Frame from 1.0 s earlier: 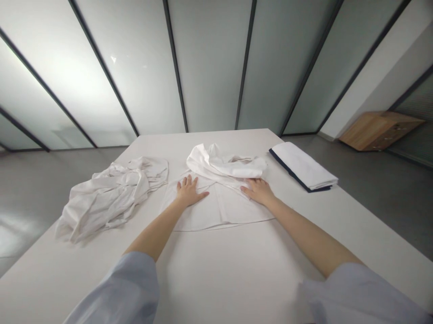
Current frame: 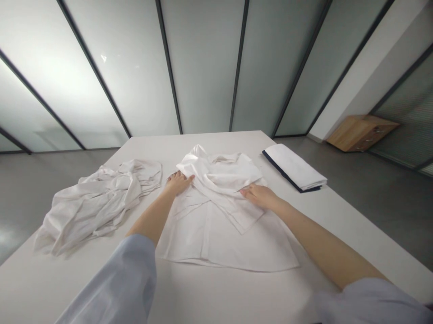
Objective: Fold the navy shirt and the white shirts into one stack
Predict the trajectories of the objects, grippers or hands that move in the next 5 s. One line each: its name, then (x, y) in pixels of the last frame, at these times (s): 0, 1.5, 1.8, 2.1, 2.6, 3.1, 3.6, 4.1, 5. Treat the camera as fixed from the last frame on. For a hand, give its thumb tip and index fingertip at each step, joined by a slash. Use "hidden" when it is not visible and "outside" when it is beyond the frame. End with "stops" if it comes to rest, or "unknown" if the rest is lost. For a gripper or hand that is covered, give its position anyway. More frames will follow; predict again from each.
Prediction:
white long-sleeved shirt: (218, 202) (214, 192) (210, 192) (213, 192) (216, 192) (216, 196) (215, 207) (215, 209) (214, 198)
right hand: (241, 190)/(246, 196) (227, 180)/(227, 183) (236, 183)/(230, 175) (227, 181)/(223, 182) (285, 158)/(287, 151) (231, 187)/(232, 178) (233, 196)/(234, 186) (227, 171)/(228, 163) (228, 180)/(223, 179)

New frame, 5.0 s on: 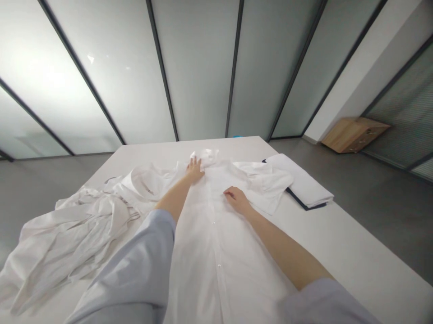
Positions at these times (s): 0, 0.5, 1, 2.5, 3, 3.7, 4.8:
left hand: (201, 172)/(200, 162) (210, 172)/(207, 166) (209, 192)/(202, 182) (197, 205)/(196, 196) (196, 207)/(196, 197) (198, 206)/(197, 197) (222, 206)/(217, 202)
right hand: (227, 195)/(222, 193) (225, 195)/(221, 196) (224, 195)/(219, 194) (236, 197)/(233, 195) (246, 196)/(242, 190) (237, 194)/(231, 192) (241, 190)/(239, 190)

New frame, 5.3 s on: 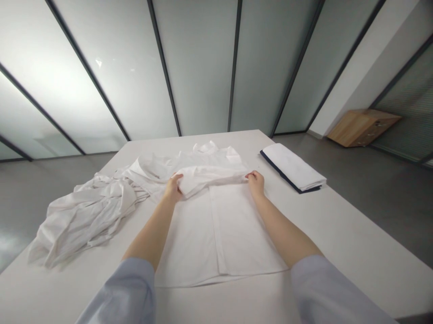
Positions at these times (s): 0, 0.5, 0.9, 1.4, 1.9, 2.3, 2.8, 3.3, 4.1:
left hand: (185, 175)/(185, 173) (178, 184)/(181, 181) (175, 192)/(171, 189) (168, 204)/(169, 198) (169, 219)/(169, 215) (169, 217)/(170, 210) (191, 198)/(191, 189) (196, 194)/(192, 184) (195, 195)/(192, 186)
right hand: (250, 176)/(245, 176) (248, 175)/(246, 173) (248, 175)/(245, 174) (247, 175)/(244, 175) (246, 175)/(244, 176) (246, 175)/(244, 176) (245, 176)/(242, 177) (250, 172)/(251, 171) (240, 162)/(239, 159)

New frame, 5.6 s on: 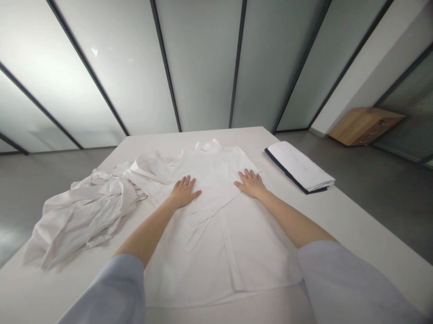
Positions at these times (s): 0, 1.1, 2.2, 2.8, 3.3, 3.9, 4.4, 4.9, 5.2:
left hand: (200, 192)/(195, 179) (204, 201)/(204, 192) unknown
right hand: (235, 183)/(239, 173) (242, 182)/(240, 177) (234, 182)/(231, 178) (232, 175)/(228, 172) (280, 202)/(274, 199) (274, 208)/(268, 202) (278, 219)/(272, 217) (246, 193)/(243, 185) (240, 196)/(239, 185)

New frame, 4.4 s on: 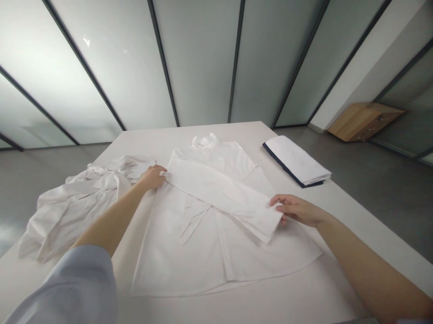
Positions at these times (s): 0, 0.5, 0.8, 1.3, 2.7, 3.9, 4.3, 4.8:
white long-sleeved shirt: (214, 193) (215, 194) (215, 197) (216, 210) (215, 251) (216, 243) stops
left hand: (164, 178)/(168, 174) (192, 177)/(186, 168) (194, 182)/(185, 173) (192, 174)/(182, 167) (188, 193)/(185, 184) (195, 161)/(195, 167) (194, 171)/(192, 171) (206, 177)/(197, 168)
right hand: (274, 211)/(268, 210) (244, 187)/(241, 179) (237, 190)/(237, 180) (231, 179)/(232, 170) (237, 186)/(239, 178) (233, 160)/(229, 164) (230, 167)/(230, 164) (225, 171)/(230, 163)

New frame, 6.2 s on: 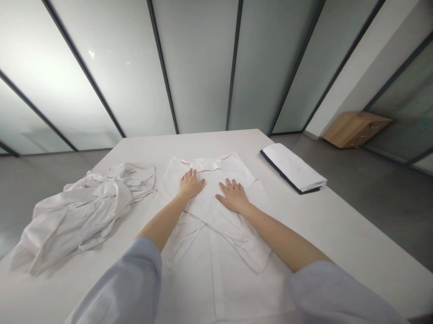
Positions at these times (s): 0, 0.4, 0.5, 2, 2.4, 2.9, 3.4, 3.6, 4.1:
white long-sleeved shirt: (211, 214) (212, 199) (213, 197) (211, 182) stops
left hand: (203, 180)/(195, 170) (204, 199)/(192, 188) (205, 200)/(193, 188) (199, 192)/(198, 194) (203, 199)/(205, 196) (202, 201)/(212, 194) (202, 195)/(199, 184) (203, 196)/(198, 184) (201, 194)/(189, 189)
right hand: (216, 196)/(220, 183) (217, 184)/(220, 174) (218, 182)/(220, 173) (226, 193)/(226, 184) (227, 191)/(227, 184) (226, 189)/(223, 190) (225, 192)/(225, 185) (228, 192)/(228, 183) (229, 191)/(237, 186)

